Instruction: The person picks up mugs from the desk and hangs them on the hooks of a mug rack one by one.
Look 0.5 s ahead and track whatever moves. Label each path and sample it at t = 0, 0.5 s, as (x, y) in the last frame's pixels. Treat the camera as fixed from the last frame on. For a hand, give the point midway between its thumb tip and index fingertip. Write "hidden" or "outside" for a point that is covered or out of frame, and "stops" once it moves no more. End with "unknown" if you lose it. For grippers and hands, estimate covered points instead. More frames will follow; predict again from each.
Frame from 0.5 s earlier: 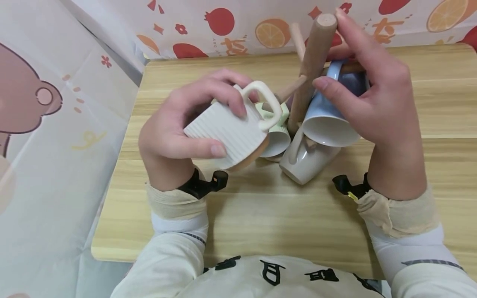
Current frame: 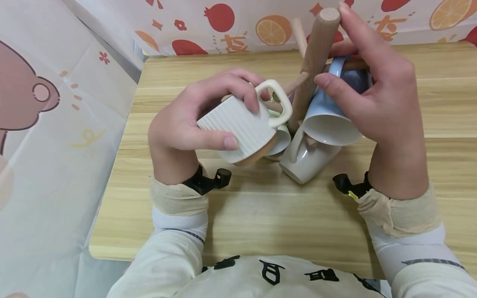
white ribbed mug: (240, 127) (252, 119)
left hand: (234, 123) (243, 111)
right hand: (317, 43) (327, 35)

